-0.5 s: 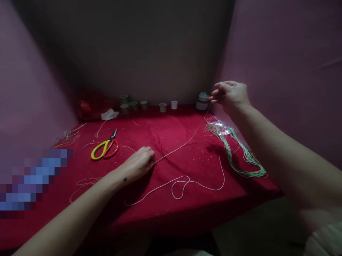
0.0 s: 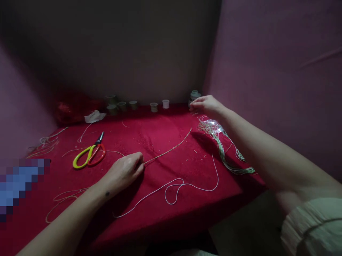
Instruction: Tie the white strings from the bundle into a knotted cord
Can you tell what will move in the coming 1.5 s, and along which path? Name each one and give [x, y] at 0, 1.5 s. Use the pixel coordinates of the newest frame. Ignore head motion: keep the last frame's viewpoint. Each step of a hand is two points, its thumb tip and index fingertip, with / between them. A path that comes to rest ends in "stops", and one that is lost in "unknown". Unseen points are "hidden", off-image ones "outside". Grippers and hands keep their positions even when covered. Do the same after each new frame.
bundle of pale green and white strings: [223, 148] [230, 143]
right hand: [194, 104]/[193, 102] [257, 150]/[259, 149]

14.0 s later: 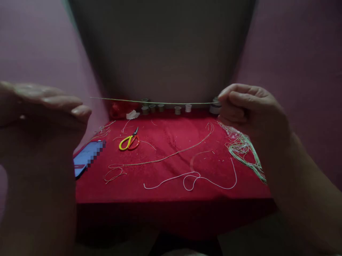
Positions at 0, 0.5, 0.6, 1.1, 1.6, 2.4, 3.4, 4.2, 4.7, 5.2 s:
thin off-white string: [163, 159] [163, 159] [163, 159] [163, 159] [210, 127] [207, 131] [209, 132] [184, 150] [186, 130] [162, 130]
thin off-white string: [152, 102] [162, 127] [164, 132] [167, 162] [205, 153] [209, 144] [140, 167] [185, 155] [176, 158] [174, 161]
right hand: [232, 96]/[224, 100] [228, 109]/[223, 105] [225, 113]/[221, 109] [229, 123]/[229, 114] [226, 118]/[227, 118] [223, 121]/[223, 121] [222, 124]/[222, 124] [210, 125]/[212, 132] [214, 126]/[214, 127] [221, 128]/[221, 126]

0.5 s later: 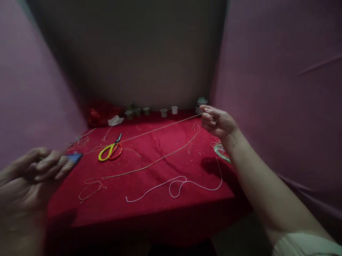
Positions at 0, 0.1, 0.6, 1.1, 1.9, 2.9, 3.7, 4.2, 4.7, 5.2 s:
thin off-white string: [150, 165] [150, 165] [150, 165] [197, 128] [194, 132] [196, 133] [172, 154] [172, 133] [147, 136] [143, 137]
thin off-white string: [142, 134] [145, 139] [152, 171] [191, 157] [195, 146] [121, 180] [171, 160] [162, 164] [162, 167] [166, 165]
right hand: [207, 111]/[203, 108] [205, 115]/[202, 111] [211, 124]/[211, 115] [208, 119]/[209, 120] [207, 122]/[206, 123] [206, 126]/[206, 125] [194, 127]/[197, 134] [199, 128]/[198, 129] [206, 129]/[206, 127] [209, 128]/[210, 127]

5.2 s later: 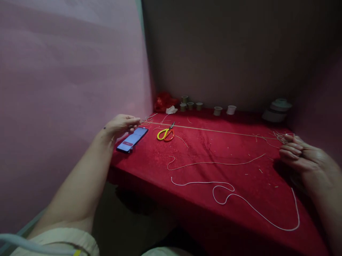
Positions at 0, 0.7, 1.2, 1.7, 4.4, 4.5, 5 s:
thin off-white string: [192, 128] [195, 141] [195, 150] [196, 149] [205, 150] [210, 152] [163, 144]
left hand: [141, 122]/[139, 125] [143, 132]/[144, 134] [149, 142]/[147, 147] [149, 147]/[148, 150] [177, 150]/[177, 150] [188, 147]/[188, 147] [279, 146]/[282, 142]
right hand: [288, 140]/[291, 139] [290, 140]/[293, 140] [294, 139]/[296, 138] [298, 139]/[298, 137] [290, 133]/[283, 130] [286, 130]/[276, 127] [335, 88]/[297, 84]

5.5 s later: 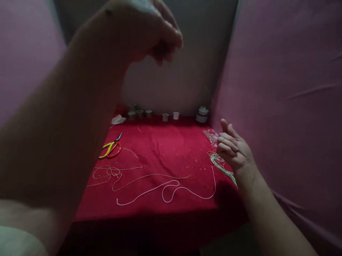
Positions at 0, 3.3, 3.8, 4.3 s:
thin off-white string: [110, 171] [102, 172] [105, 161] [122, 169]
thin off-white string: [155, 174] [150, 189] [158, 183] [191, 183]
left hand: [179, 34]/[176, 40] [81, 118]/[80, 121] unknown
right hand: [229, 126]/[224, 122] [213, 161]/[206, 155] [213, 172]/[209, 163] [216, 170]/[213, 166]

